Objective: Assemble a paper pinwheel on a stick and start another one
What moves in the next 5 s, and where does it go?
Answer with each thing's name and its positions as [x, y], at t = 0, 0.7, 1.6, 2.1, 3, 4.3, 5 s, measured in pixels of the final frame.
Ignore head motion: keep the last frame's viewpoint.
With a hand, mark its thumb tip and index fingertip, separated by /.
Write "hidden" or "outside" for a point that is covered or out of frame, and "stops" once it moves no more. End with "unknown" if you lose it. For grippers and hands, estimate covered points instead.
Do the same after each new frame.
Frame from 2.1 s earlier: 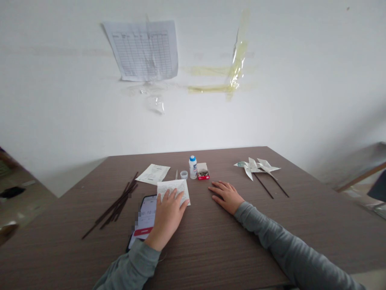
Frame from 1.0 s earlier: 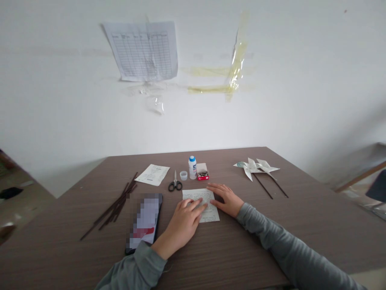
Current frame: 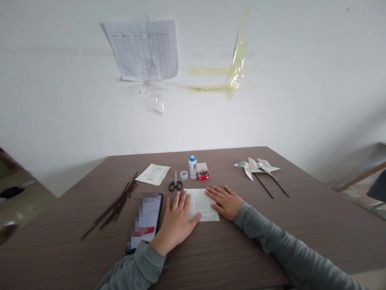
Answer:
square sheet of printed paper: [201, 205] [202, 204] [202, 204] [204, 206] [204, 208] [203, 199] [203, 197]
left hand: [196, 213]/[192, 197] [191, 206]/[190, 195] [194, 209]/[192, 196] [186, 203]/[189, 197] [194, 220]/[197, 202] [191, 202]/[195, 202] [188, 202]/[195, 194]
right hand: [211, 206]/[202, 193] [209, 203]/[202, 192] [210, 206]/[202, 192] [214, 201]/[213, 203] [214, 217]/[210, 205] [211, 198]/[213, 203] [214, 196]/[215, 201]

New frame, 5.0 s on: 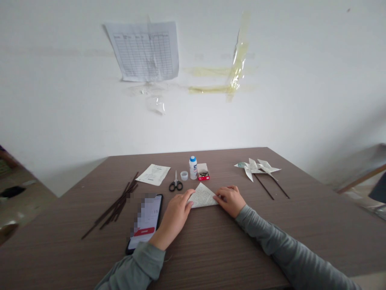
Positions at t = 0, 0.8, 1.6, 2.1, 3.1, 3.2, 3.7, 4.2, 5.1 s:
left hand: [188, 202]/[195, 194] [189, 202]/[197, 202] [188, 202]/[196, 201] [190, 203]/[197, 202] [190, 202]/[195, 203] [189, 202]/[195, 202] [188, 203]/[194, 200] [192, 202]/[195, 202] [193, 204]/[200, 198]
right hand: [213, 196]/[215, 201] [212, 197]/[208, 197] [211, 198]/[206, 195] [213, 199]/[207, 196] [212, 198]/[208, 195] [212, 198]/[207, 195] [212, 199]/[207, 195] [213, 200]/[206, 195] [206, 204]/[208, 196]

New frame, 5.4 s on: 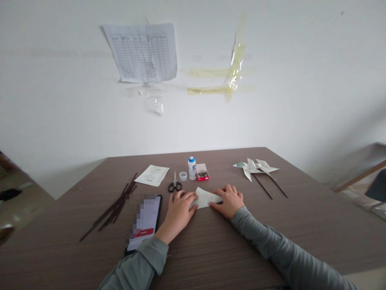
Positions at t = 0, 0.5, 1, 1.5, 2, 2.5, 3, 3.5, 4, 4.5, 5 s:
left hand: [192, 204]/[198, 198] [192, 205]/[198, 198] [198, 207]/[201, 203] [199, 210]/[202, 201] [200, 212]/[203, 203] [202, 214]/[206, 200] [201, 214]/[205, 200] [199, 212]/[203, 200] [198, 210]/[201, 202] [190, 213]/[196, 204] [182, 216]/[193, 207]
right hand: [211, 203]/[210, 195] [220, 202]/[215, 188] [218, 201]/[213, 194] [218, 196]/[216, 193] [222, 195]/[219, 190] [224, 193]/[221, 189] [228, 191]/[220, 190] [217, 200]/[210, 198] [210, 203]/[209, 201] [211, 204]/[205, 197] [212, 203]/[205, 197]

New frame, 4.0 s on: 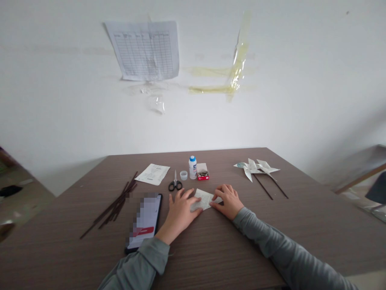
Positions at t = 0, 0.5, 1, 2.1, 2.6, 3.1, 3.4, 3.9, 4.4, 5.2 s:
left hand: [199, 209]/[202, 201] [191, 212]/[197, 203] [183, 215]/[194, 206] [201, 205]/[203, 201] [199, 209]/[204, 199] [188, 211]/[196, 202] [185, 211]/[194, 204] [182, 211]/[194, 204] [184, 209]/[194, 206] [203, 206]/[199, 201]
right hand: [211, 203]/[210, 201] [212, 203]/[206, 196] [213, 203]/[206, 196] [208, 206]/[207, 199] [212, 206]/[209, 198] [220, 207]/[214, 198] [221, 206]/[215, 197] [227, 205]/[217, 197] [223, 200]/[216, 198] [207, 207]/[214, 198]

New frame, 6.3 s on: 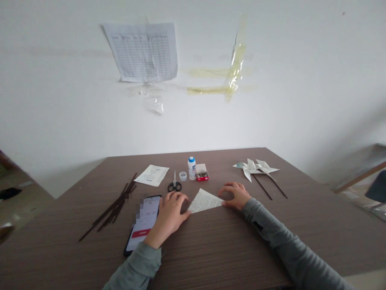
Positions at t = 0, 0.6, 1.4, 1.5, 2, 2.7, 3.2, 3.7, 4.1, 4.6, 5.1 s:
left hand: [185, 212]/[189, 203] [179, 213]/[188, 205] [196, 207]/[196, 206] [199, 208]/[197, 206] [196, 209]/[196, 202] [181, 212]/[187, 203] [181, 211]/[189, 199] [188, 206]/[193, 201] stops
right hand: [224, 205]/[217, 195] [228, 204]/[219, 196] [210, 207]/[211, 199] [209, 207]/[211, 199] [211, 208]/[212, 197] [227, 204]/[222, 195] [224, 205]/[216, 195] [217, 202]/[211, 196] stops

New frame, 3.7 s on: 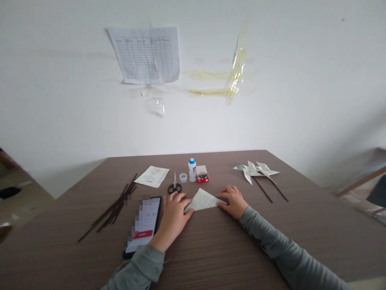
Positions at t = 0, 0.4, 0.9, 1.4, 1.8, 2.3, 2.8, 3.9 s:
square sheet of printed paper: [203, 201] [203, 200] [203, 200] [203, 200] [204, 201] [202, 202] [205, 202] [205, 210]
left hand: [188, 208]/[193, 202] [187, 208]/[192, 201] [187, 209]/[192, 202] [187, 211]/[192, 204] [191, 208]/[191, 207] [187, 198]/[191, 202] [191, 201]/[191, 206] [194, 212]/[205, 208]
right hand: [217, 204]/[211, 198] [218, 203]/[212, 199] [219, 204]/[214, 200] [219, 204]/[213, 201] [217, 204]/[214, 203] [215, 200]/[217, 207] [215, 206]/[216, 207] [213, 205]/[204, 205]

